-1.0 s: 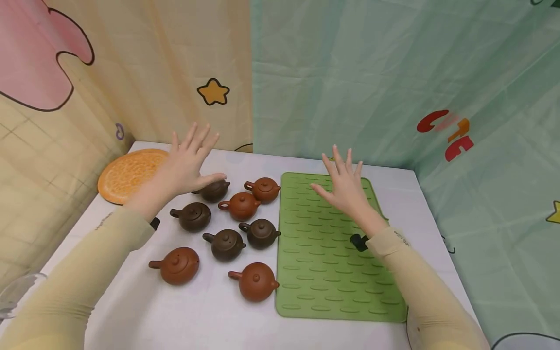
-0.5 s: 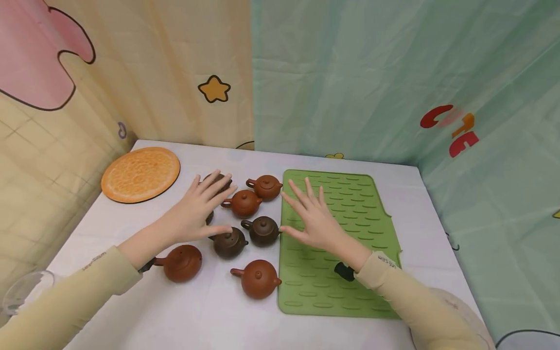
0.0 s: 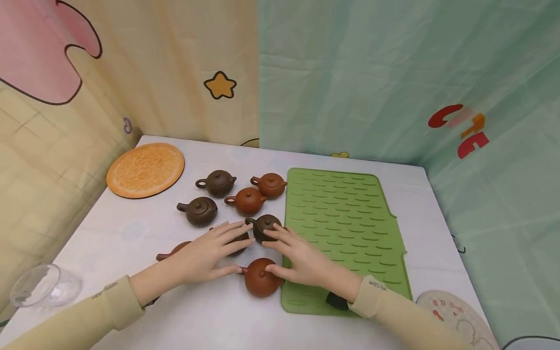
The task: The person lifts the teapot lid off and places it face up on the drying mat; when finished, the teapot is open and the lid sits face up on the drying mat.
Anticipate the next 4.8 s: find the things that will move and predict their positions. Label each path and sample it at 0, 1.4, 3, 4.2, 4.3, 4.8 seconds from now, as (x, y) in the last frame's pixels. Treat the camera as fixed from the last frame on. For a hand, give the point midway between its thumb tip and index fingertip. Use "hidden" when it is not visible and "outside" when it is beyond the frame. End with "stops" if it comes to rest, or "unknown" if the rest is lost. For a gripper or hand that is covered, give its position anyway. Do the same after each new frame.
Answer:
red clay teapot lid: (262, 275) (269, 263) (311, 263) (319, 257) stops
left hand: (245, 257) (248, 268) (248, 268) (253, 210) (253, 211) (253, 222)
right hand: (262, 257) (267, 263) (311, 256) (283, 212) (274, 211) (261, 221)

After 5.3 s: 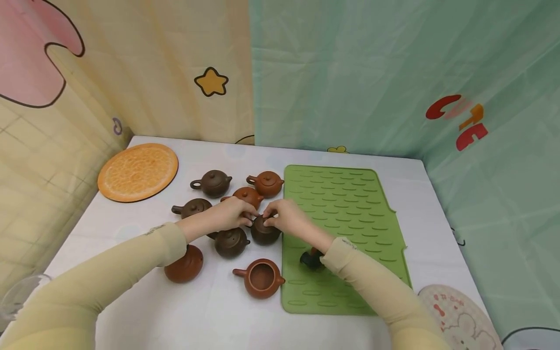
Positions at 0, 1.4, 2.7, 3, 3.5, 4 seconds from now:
dark brown teapot lid: (265, 224) (313, 218) (307, 227) stops
left hand: (252, 223) (253, 223) (252, 223) (242, 201) (227, 192) (230, 197)
right hand: (261, 222) (311, 212) (308, 220) (301, 201) (250, 184) (238, 195)

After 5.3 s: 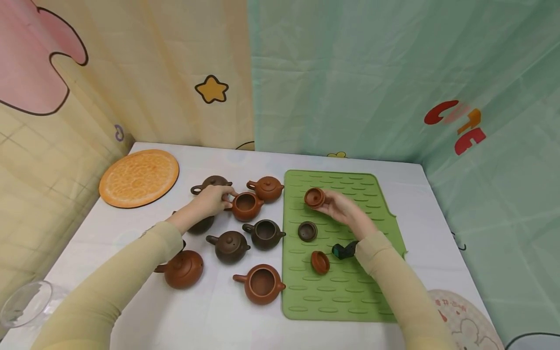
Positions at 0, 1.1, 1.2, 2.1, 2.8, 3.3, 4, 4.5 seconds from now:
small red clay teapot lid: (269, 184) (269, 184) (269, 184) (269, 184) (269, 184) (268, 183) (305, 171) (315, 177)
left hand: (232, 201) (232, 201) (232, 201) (239, 185) (255, 183) stops
right hand: (315, 192) (311, 198) (311, 198) (300, 181) (261, 183) (263, 183) (304, 167) (315, 171)

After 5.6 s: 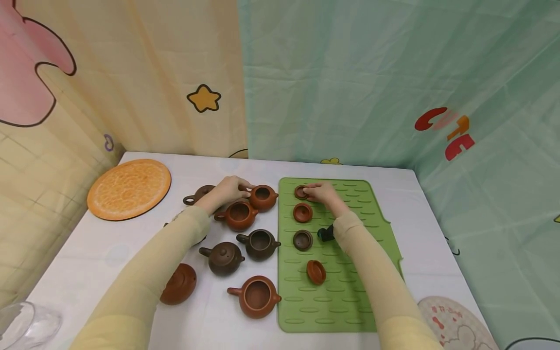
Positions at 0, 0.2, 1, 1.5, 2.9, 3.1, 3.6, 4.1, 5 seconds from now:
dark brown teapot lid: (206, 191) (206, 191) (206, 191) (206, 191) (208, 187) (220, 180) (289, 178) (328, 190) (331, 198)
left hand: (250, 191) (250, 191) (226, 177) (188, 189) (191, 197) stops
right hand: (303, 188) (303, 188) (295, 174) (228, 176) (206, 182) (220, 174) (289, 173) (329, 187) (333, 190)

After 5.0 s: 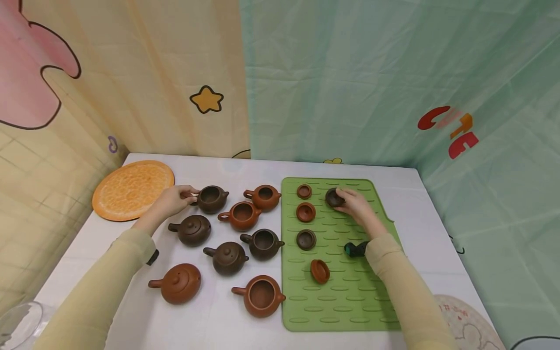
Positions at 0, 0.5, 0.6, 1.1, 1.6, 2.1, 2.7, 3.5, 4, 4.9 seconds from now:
dark brown teapot lid: (193, 226) (193, 226) (193, 226) (193, 226) (193, 226) (193, 226) (193, 226) (192, 225) (190, 218) (317, 198)
left hand: (194, 197) (194, 197) (193, 197) (194, 196) (182, 194) (175, 219) (177, 225) stops
right hand: (336, 190) (333, 195) (332, 195) (332, 196) (324, 180) (241, 188) (183, 216) (184, 228) (186, 216) (315, 194)

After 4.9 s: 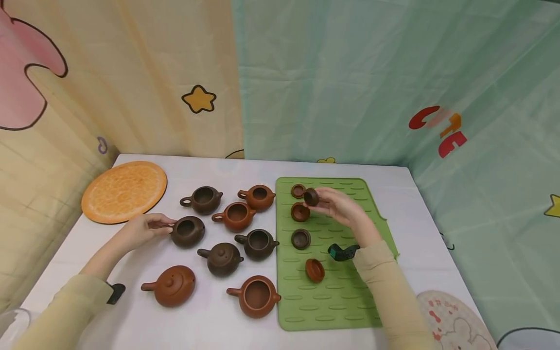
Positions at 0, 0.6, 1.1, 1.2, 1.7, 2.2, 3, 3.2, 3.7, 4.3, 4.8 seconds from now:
dark brown teapot lid: (312, 197) (335, 218) (327, 226) (327, 229) (327, 229) (327, 229) (327, 229) (327, 229) (327, 229) (327, 229) hidden
dark brown teapot lid: (222, 255) (222, 255) (222, 255) (222, 255) (222, 255) (222, 255) (222, 255) (222, 255) (221, 255) (221, 252) (278, 223)
left hand: (171, 229) (171, 229) (171, 229) (171, 229) (171, 228) (162, 226) (169, 269) (183, 259) (199, 255) stops
right hand: (310, 194) (333, 211) (325, 221) (325, 223) (327, 220) (318, 208) (216, 248) (215, 250) (215, 254) (217, 250) (280, 222)

